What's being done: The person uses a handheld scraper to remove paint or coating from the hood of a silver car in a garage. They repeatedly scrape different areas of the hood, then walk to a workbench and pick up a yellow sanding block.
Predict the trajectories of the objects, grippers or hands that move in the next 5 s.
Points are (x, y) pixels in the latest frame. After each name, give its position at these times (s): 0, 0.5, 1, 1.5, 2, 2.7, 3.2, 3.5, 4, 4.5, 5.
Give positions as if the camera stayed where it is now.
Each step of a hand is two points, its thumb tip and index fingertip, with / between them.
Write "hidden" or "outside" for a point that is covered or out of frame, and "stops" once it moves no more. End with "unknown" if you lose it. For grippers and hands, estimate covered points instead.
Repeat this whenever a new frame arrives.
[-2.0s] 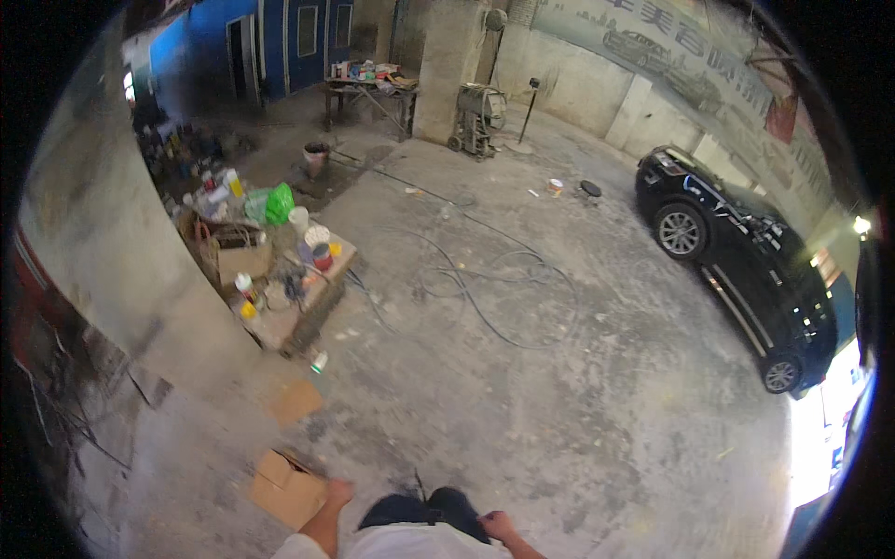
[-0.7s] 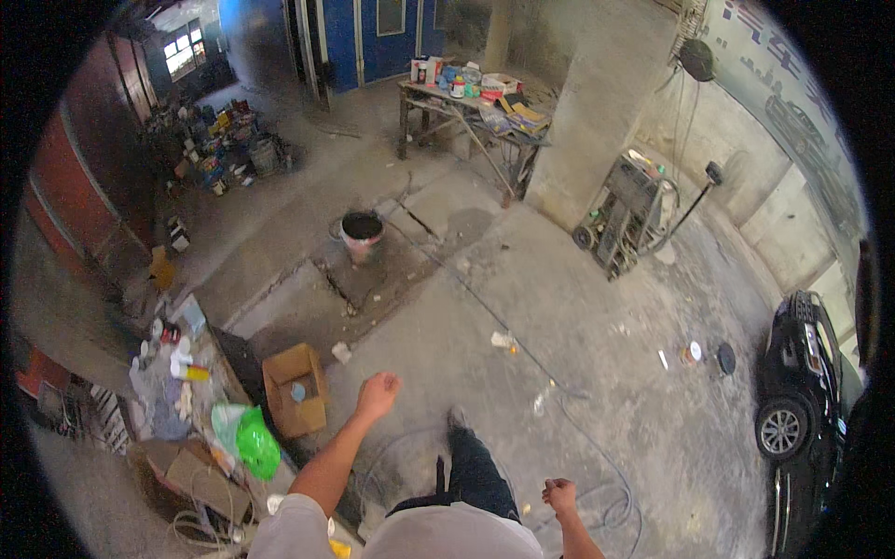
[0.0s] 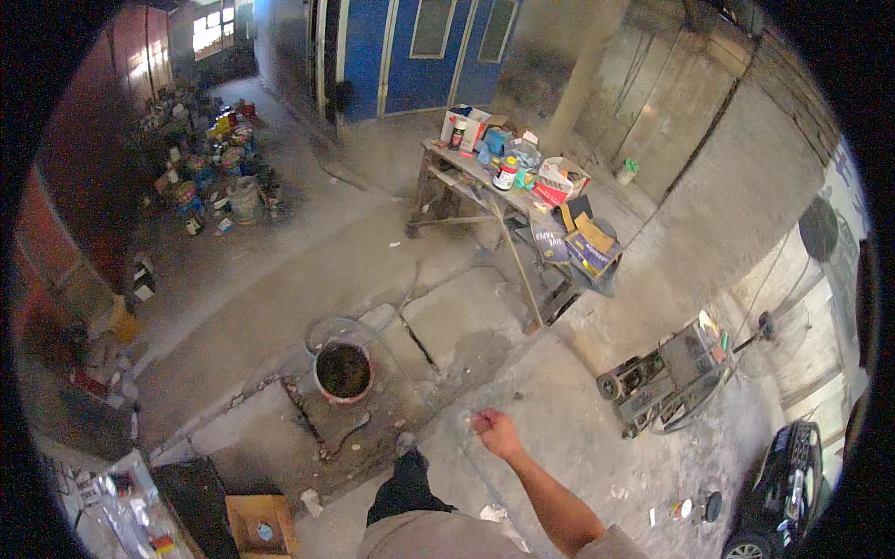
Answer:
black air hose with coupler: (340, 177) (340, 177) (340, 177) (340, 177) (327, 166) (332, 181) (337, 170) (339, 171) (339, 176) (335, 183) (329, 193)
long gray air hose: (392, 361) (392, 361) (392, 361) (392, 361) (427, 350) (382, 220) (389, 211) (388, 216) (388, 218) (369, 220) (379, 244)
left hand: (336, 535)/(334, 539) (353, 269)/(349, 273) (286, 289)/(286, 294) (345, 179)/(343, 179) (337, 196)/(343, 194) (351, 203)/(353, 200) (356, 197)/(359, 192) (355, 199)/(357, 196) (353, 204)/(355, 202) (360, 209)/(362, 207) (351, 223)/(355, 221)
right hand: (471, 421)/(475, 421) (447, 310)/(448, 314) (414, 229)/(419, 234) (397, 265)/(400, 267) (421, 316)/(430, 323) (380, 206)/(383, 204) (366, 194)/(368, 193) (364, 198)/(366, 198) (362, 200)/(362, 201) (366, 210)/(368, 212) (380, 238)/(383, 240)

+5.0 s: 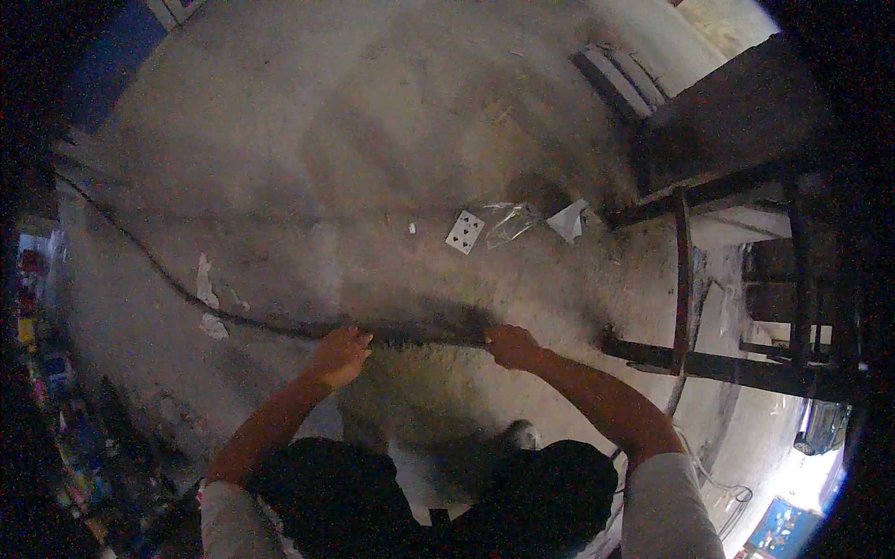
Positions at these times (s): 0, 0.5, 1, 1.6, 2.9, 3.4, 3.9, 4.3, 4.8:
long gray air hose: (473, 341) (503, 350) (507, 449) hidden hidden hidden hidden hidden hidden
left hand: (368, 349)/(369, 330) (322, 393)/(312, 374) outside/(285, 550) (151, 550)/(167, 549) (30, 341)/(36, 345) (30, 258)/(33, 266) unknown
right hand: (484, 351)/(486, 341) (531, 372)/(539, 366) (586, 537)/(601, 520) (58, 464)/(73, 440) (47, 225)/(52, 219) unknown

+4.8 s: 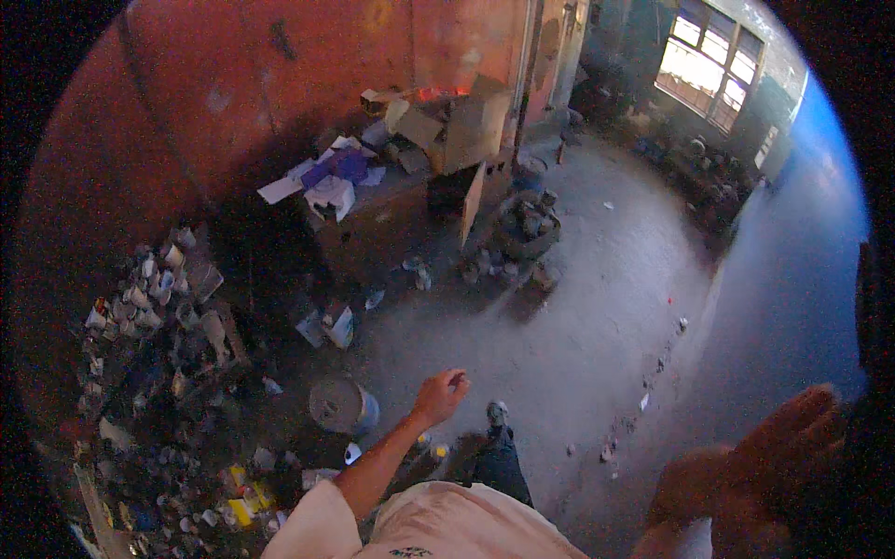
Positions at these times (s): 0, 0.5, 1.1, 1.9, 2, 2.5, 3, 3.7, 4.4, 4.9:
yellow plastic scrapers: hidden hidden hidden hidden hidden hidden hidden (351, 92) (229, 239) (201, 454)
left hand: (462, 386)/(457, 376) (346, 344)/(340, 349) (297, 246)/(295, 252) (299, 305)/(298, 311) (298, 304)/(297, 310) (294, 316)/(293, 324) (288, 322)/(288, 330) (277, 330)/(276, 337) (207, 250)/(229, 238) (208, 502)/(205, 484)
right hand: (697, 377)/(727, 345) (426, 36)/(433, 25) (329, 34)/(331, 26) (369, 120)/(369, 115) (367, 122)/(370, 118) (362, 127)/(361, 123) (355, 119)/(351, 118) (356, 82)/(353, 75) (214, 238)/(211, 242) (180, 453)/(185, 454)

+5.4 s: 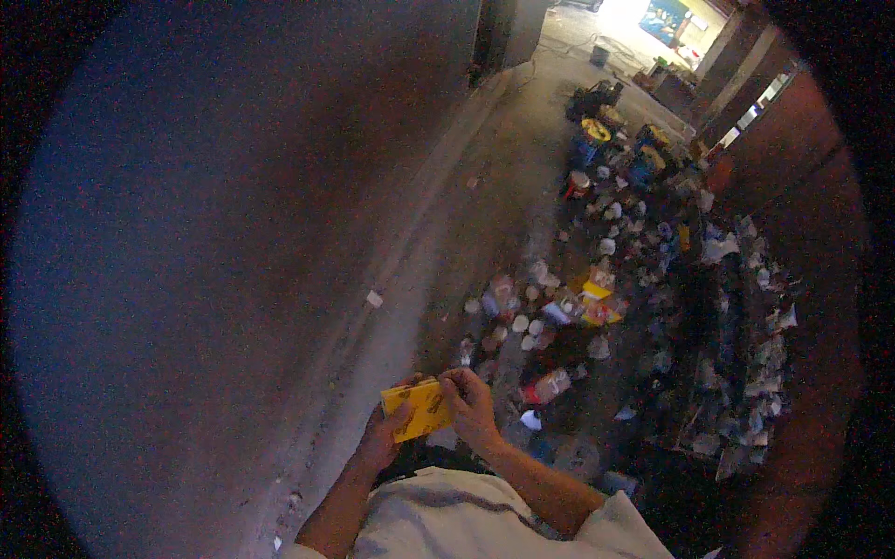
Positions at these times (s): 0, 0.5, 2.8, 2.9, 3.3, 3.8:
yellow plastic scrapers: (417, 408) (509, 182) (544, 42) (543, 39) (524, 31) (532, 21)
left hand: (407, 398)/(421, 382) (506, 161)/(524, 171) (545, 40)/(545, 43) (545, 39)/(545, 41) (527, 30)/(526, 31) (533, 20)/(533, 21)
right hand: (444, 384)/(443, 383) (522, 181)/(523, 181) (561, 73)/(560, 76) (561, 71)/(558, 72) (555, 56)/(554, 58) (567, 43)/(566, 44)

